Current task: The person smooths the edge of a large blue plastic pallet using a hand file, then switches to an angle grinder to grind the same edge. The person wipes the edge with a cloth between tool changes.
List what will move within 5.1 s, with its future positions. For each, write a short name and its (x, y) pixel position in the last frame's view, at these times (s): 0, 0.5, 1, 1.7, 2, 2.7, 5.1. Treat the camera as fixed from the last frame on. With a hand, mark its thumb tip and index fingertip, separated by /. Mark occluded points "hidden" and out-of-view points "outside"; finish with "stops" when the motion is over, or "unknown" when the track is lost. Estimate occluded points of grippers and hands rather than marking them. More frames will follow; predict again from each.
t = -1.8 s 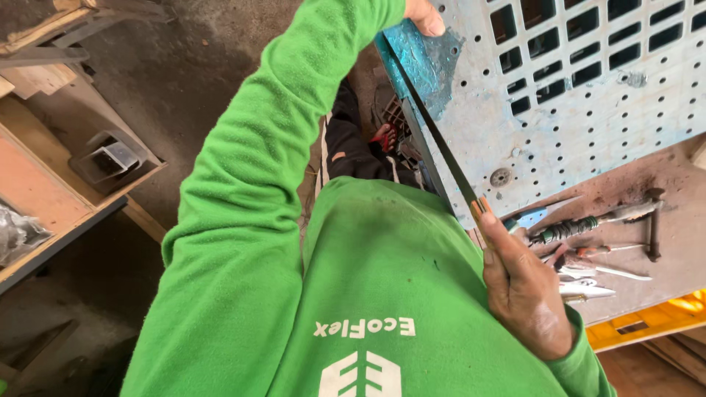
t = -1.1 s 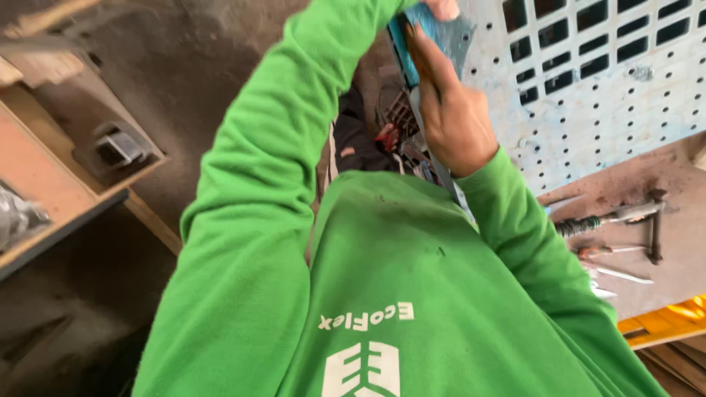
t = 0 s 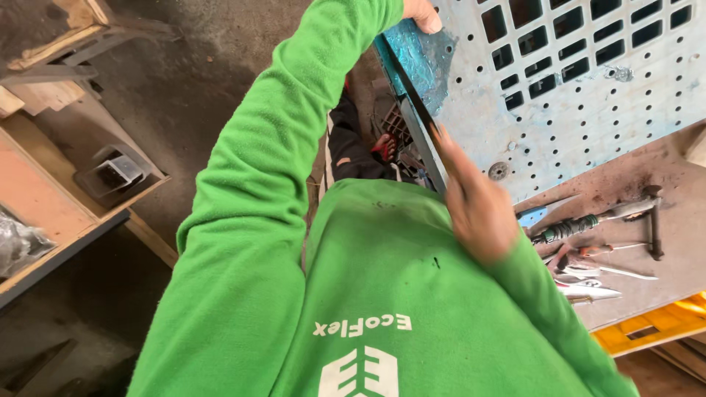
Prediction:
hand saw with orange and black handle: (426, 117) (438, 139) (443, 157) (406, 80) (398, 63) (420, 119) (480, 111)
left hand: (426, 32)/(404, 15) (425, 22)/(403, 8) (430, 30)/(410, 18) (430, 15)/(412, 6) unknown
right hand: (453, 177)/(448, 138) (462, 192)/(457, 158) (465, 214)/(459, 173) (428, 128)/(421, 81) (421, 126)/(427, 81) (451, 175)/(447, 137) (509, 212)/(526, 169)

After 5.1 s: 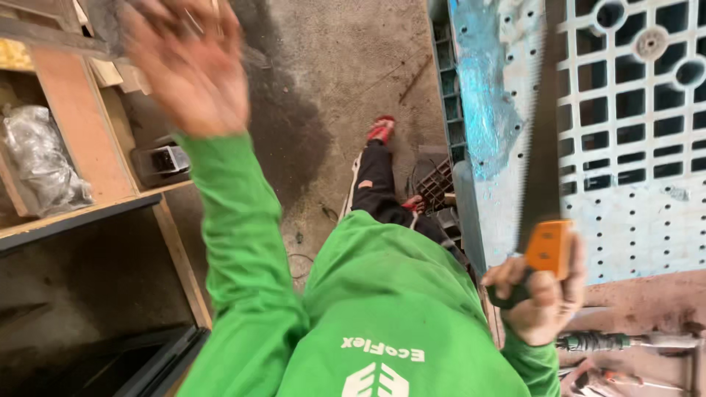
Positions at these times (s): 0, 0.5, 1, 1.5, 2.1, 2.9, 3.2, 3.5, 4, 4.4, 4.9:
hand saw with orange and black handle: (542, 182) outside outside outside outside outside outside outside outside (371, 91) (482, 324)
small blue plastic strip: hidden hidden outside outside outside outside outside outside outside (369, 22) (525, 268)
right hand: (551, 286)/(577, 248) (308, 19)/outside outside outside outside outside outside outside outside (281, 86)/(321, 111) (405, 272)/(422, 313)

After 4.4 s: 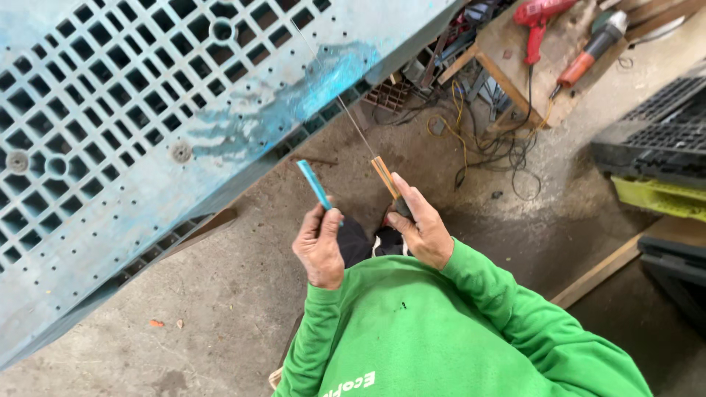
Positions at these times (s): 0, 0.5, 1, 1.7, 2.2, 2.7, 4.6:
hand saw with orange and black handle: (367, 146) outside outside outside hidden hidden hidden
small blue plastic strip: (316, 186) outside outside outside outside hidden hidden
soldering iron with green and black taped handle: hidden hidden outside outside outside (545, 8) (343, 150)
left hand: (332, 212)/(326, 198) outside outside outside outside (332, 112)/(285, 86) unknown
right hand: (394, 220)/(397, 180) (500, 39)/outside outside outside unknown

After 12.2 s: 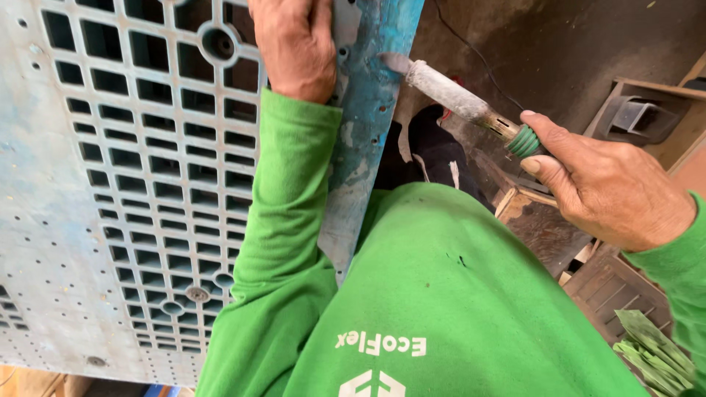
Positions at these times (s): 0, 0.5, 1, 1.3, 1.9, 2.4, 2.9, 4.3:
soldering iron with green and black taped handle: (502, 127) (491, 158) (453, 191) (437, 199) (444, 199) (443, 195) (439, 199) (448, 191)
right hand: (526, 169)/(529, 113) (519, 197)/(518, 149) (487, 217)/(444, 206) (466, 217)/(423, 207) (477, 212)/(431, 208) (475, 211)/(429, 206) (468, 218)/(424, 208) (479, 205)/(434, 200)

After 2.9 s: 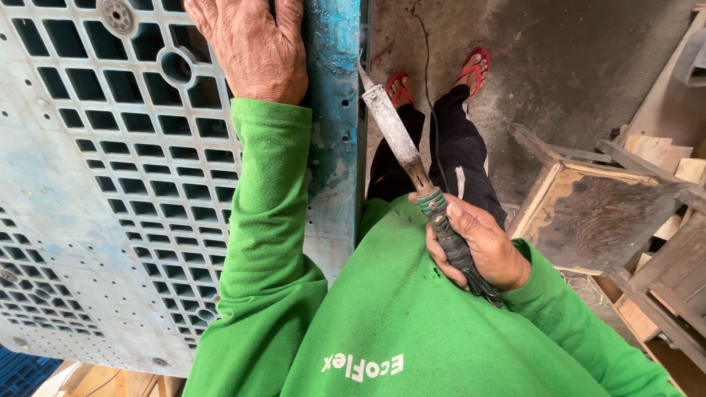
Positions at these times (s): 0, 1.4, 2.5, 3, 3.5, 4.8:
soldering iron with green and black taped handle: (425, 186) (436, 175) (440, 174) (459, 136) (440, 137) outside
right hand: (456, 204)/(413, 197) (471, 187)/(424, 187) (473, 195)/(439, 178) (490, 188)/(483, 122) (471, 183)/(460, 109) (509, 63)/outside

